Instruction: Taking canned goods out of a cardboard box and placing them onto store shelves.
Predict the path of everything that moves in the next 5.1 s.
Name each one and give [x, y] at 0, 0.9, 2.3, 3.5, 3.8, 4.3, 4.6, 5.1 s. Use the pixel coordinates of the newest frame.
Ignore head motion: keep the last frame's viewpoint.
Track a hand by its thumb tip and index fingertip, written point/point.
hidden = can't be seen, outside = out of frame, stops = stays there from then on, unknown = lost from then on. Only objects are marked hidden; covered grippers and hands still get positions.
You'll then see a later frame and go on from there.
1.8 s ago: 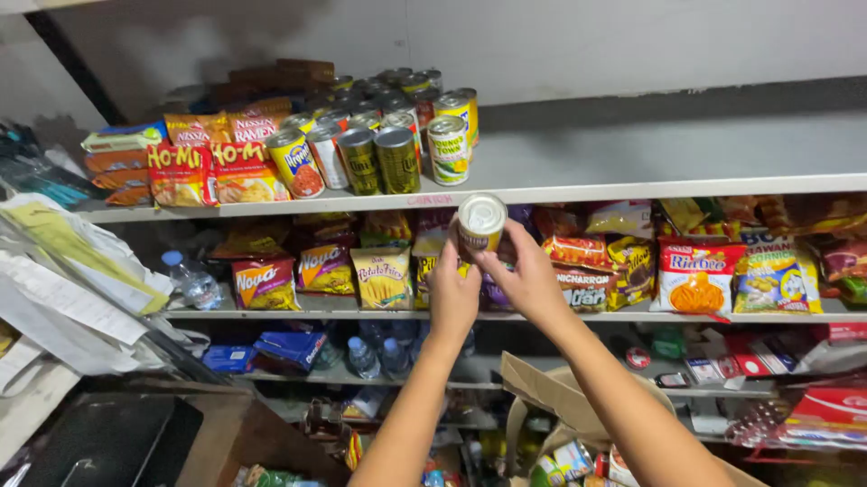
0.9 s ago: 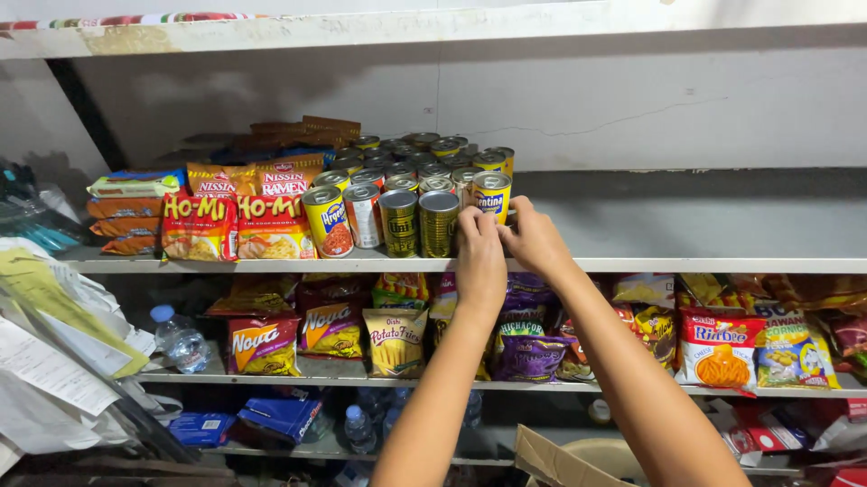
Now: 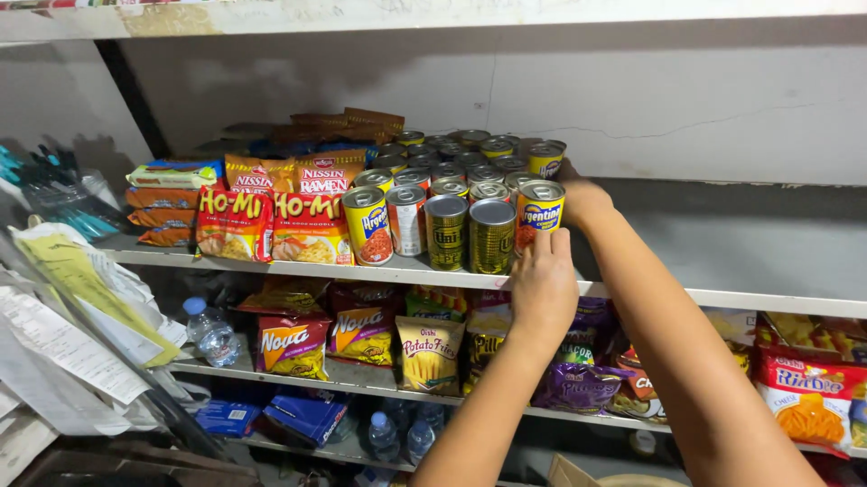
yellow Argentina can with blue logo: [539, 216] [533, 207] [548, 193] [526, 193] stops
left hand: [561, 259]/[560, 238] [574, 244]/[519, 200] [557, 216]/[542, 183] [656, 322]/[669, 302] outside outside outside outside
right hand: [527, 212]/[527, 193] [574, 234]/[569, 219] [550, 205]/[546, 189] [700, 383]/[691, 352] outside outside outside outside

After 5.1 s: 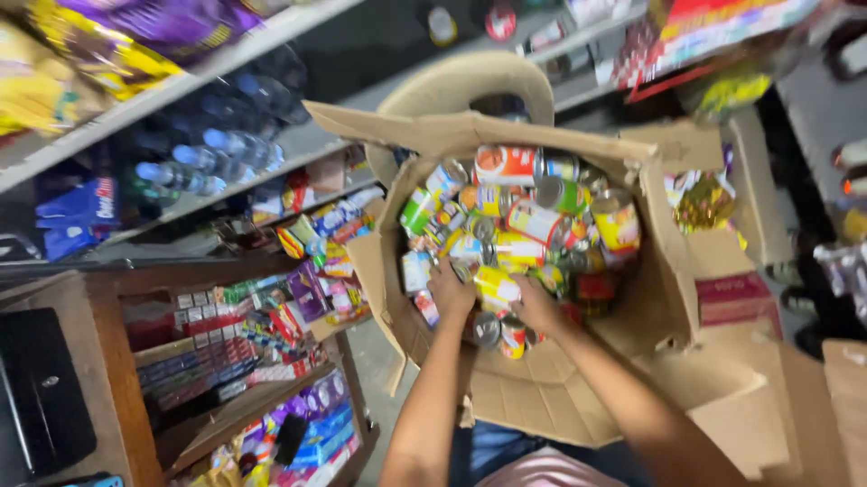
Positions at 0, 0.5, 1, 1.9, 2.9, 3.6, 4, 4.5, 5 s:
bright yellow can: hidden [317, 159] hidden outside hidden hidden hidden hidden hidden
yellow and red 555 can: [512, 338] [512, 338] [512, 338] [512, 338] [512, 338] [515, 349] [518, 354] [498, 293] outside
left hand: [469, 272]/[448, 255] [343, 172]/[287, 145] outside outside [506, 290]/[506, 259] [506, 333]/[505, 327] [509, 350]/[506, 337] [491, 290]/[488, 284] outside
right hand: [510, 303]/[511, 275] [355, 173]/[362, 127] outside outside [511, 294]/[510, 270] [514, 337]/[511, 327] [515, 360]/[516, 341] [495, 312]/[501, 282] outside

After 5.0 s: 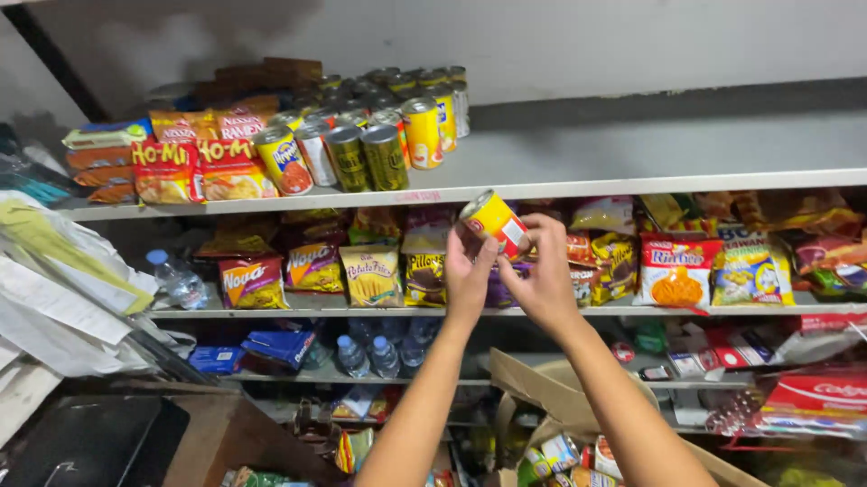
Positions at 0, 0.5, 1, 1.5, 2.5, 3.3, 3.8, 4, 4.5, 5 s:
yellow and red 555 can: [496, 226] [419, 145] [418, 148] hidden hidden hidden [412, 180] stops
orange and red can: hidden hidden hidden hidden outside outside outside [618, 369] [503, 161] [484, 150]
left hand: [492, 238]/[480, 216] [418, 167]/[414, 157] [421, 182]/[424, 171] [586, 330]/[584, 301] outside outside outside/[654, 467] [612, 391]/[605, 343] [495, 193]/[482, 142] [490, 188]/[474, 176]
right hand: [502, 258]/[524, 238] [432, 174]/[446, 159] [437, 181]/[443, 171] [582, 336]/[587, 310] outside outside outside/[665, 465] [612, 386]/[639, 353] [498, 179]/[519, 145] [495, 189]/[494, 171]

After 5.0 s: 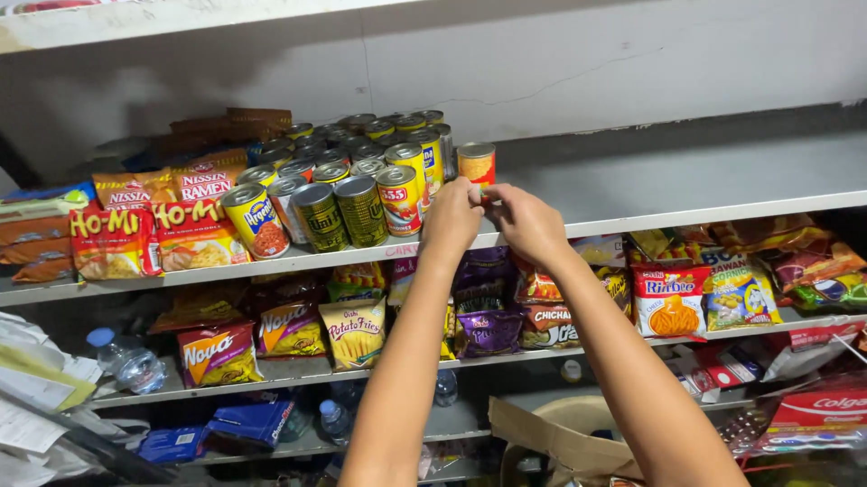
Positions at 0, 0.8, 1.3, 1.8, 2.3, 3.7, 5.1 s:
dark Family's Brand can: hidden hidden hidden hidden outside [474, 191] hidden
left hand: [484, 209]/[467, 198] [536, 269]/[530, 255] outside/[640, 485] outside outside [470, 212]/[452, 193] [666, 468]/[657, 431]
right hand: [492, 210]/[490, 192] [554, 293]/[556, 279] outside outside outside [479, 202]/[481, 174] [665, 468]/[662, 437]

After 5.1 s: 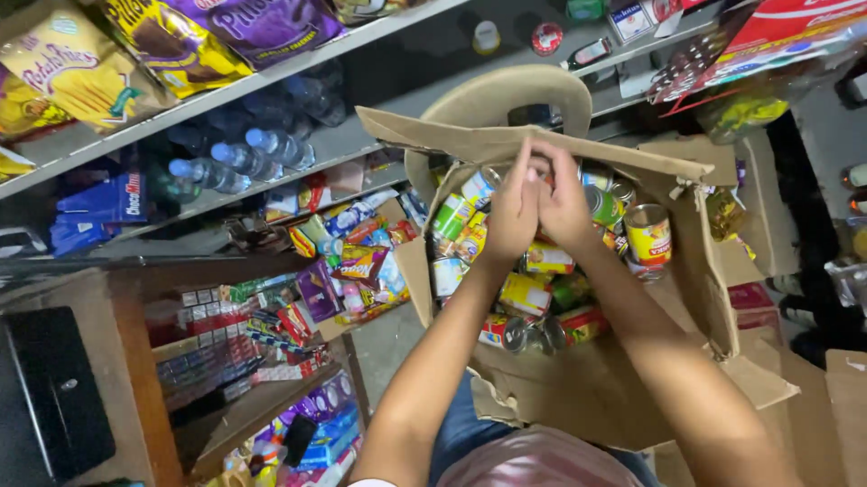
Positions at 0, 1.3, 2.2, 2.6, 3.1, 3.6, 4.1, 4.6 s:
yellow can with red lettering: hidden [486, 221] hidden outside outside hidden hidden hidden
left hand: [529, 178]/[527, 135] [490, 213]/[468, 205] unknown
right hand: [530, 177]/[532, 141] [478, 253]/[478, 219] unknown

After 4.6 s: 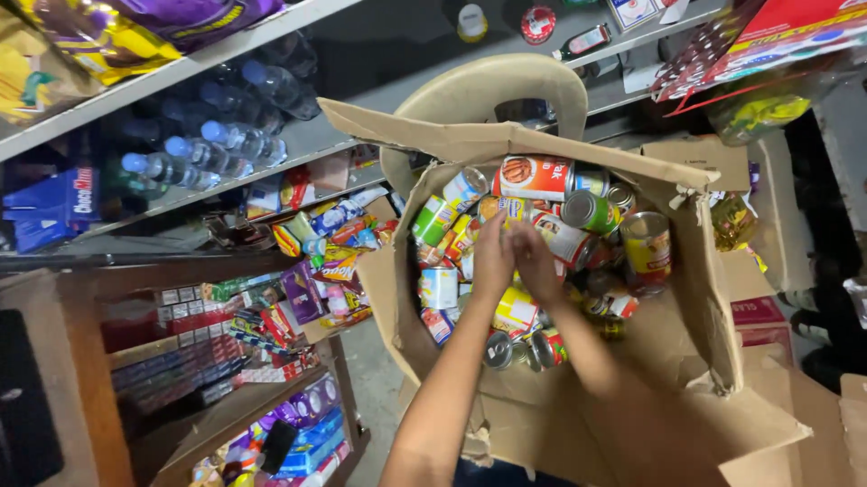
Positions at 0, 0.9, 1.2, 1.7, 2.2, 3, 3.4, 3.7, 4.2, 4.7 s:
second yellow Argentina can with blue logo: hidden [508, 248] [514, 241] [439, 154] hidden hidden hidden hidden hidden hidden
left hand: [507, 234]/[500, 209] [491, 252]/[495, 233] [503, 265]/[496, 232] [445, 213]/[440, 149] unknown
right hand: [513, 242]/[513, 226] [499, 247]/[523, 230] [514, 246]/[527, 217] [463, 198]/[467, 158] unknown

